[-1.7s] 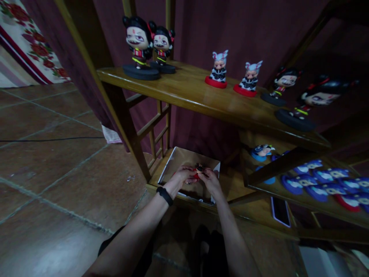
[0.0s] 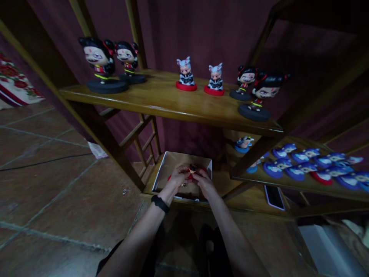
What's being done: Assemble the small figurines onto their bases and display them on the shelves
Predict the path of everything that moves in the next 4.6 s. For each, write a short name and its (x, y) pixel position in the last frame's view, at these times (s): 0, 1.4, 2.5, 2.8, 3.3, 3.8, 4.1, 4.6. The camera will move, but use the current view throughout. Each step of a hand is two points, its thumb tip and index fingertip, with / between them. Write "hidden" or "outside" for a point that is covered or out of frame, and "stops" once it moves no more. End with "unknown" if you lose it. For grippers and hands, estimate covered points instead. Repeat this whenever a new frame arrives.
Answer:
round red base: (190, 175) (191, 176) (191, 174) (191, 175) (192, 176) (193, 168) (190, 171) (192, 172)

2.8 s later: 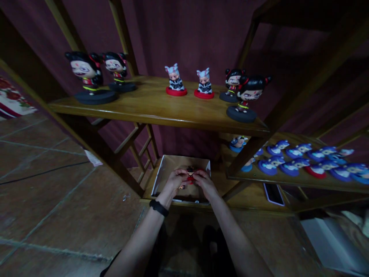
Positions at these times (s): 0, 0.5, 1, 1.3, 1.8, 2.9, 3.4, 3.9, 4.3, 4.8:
round red base: (190, 178) (190, 178) (190, 171) (188, 174) (190, 175) (190, 176) (190, 170) (189, 172) stops
right hand: (193, 174)/(193, 175) (194, 176)/(194, 170) (194, 176)/(193, 168) (193, 174)/(192, 169) (192, 176)/(193, 173) (194, 174)/(194, 174) (193, 175)/(195, 171) (195, 172)/(194, 171) stops

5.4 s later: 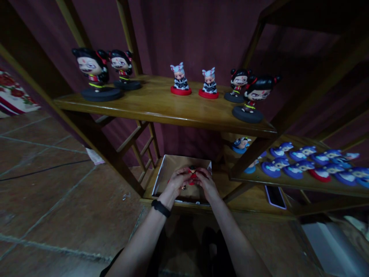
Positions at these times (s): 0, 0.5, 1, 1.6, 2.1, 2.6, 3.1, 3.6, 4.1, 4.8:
round red base: (193, 176) (193, 171) (194, 168) (194, 170) (192, 179) stops

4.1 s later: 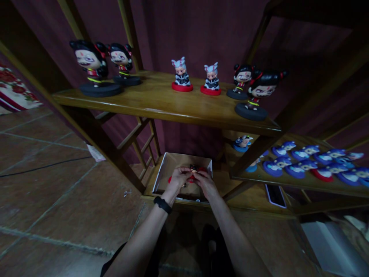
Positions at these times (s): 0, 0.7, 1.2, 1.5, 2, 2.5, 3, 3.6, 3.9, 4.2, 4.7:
left hand: (195, 172)/(192, 172) (194, 172)/(192, 173) (194, 172)/(192, 167) (193, 174)/(193, 170) (191, 178)/(195, 165) (191, 179)/(194, 167) (193, 173)/(193, 171) stops

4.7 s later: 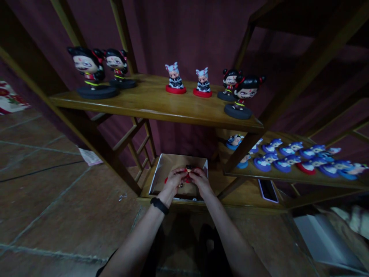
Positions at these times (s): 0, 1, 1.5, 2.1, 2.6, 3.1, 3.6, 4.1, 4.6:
small black-haired figurine: (189, 169) (189, 169) (190, 169) (190, 169) (190, 169) (191, 169) (194, 173) stops

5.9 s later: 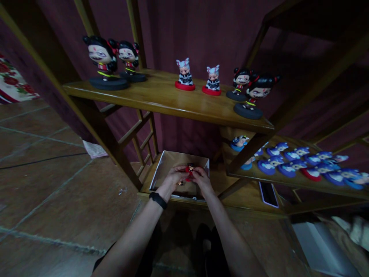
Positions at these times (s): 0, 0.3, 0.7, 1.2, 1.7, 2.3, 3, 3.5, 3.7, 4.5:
left hand: (191, 174)/(189, 168) (191, 174)/(189, 169) (189, 173)/(187, 169) (191, 174)/(190, 167) (192, 172)/(190, 167) (191, 172)/(188, 165) (193, 172)/(191, 161) (190, 167)/(189, 164) (187, 166)/(187, 164) (186, 168)/(186, 162)
right hand: (193, 171)/(193, 171) (193, 171)/(194, 171) (193, 171)/(194, 169) (193, 170)/(194, 168) (194, 170)/(195, 168) (194, 170)/(194, 168) (194, 170)/(195, 166) (190, 171)/(193, 166) (193, 169)/(194, 166) (191, 171)/(193, 163)

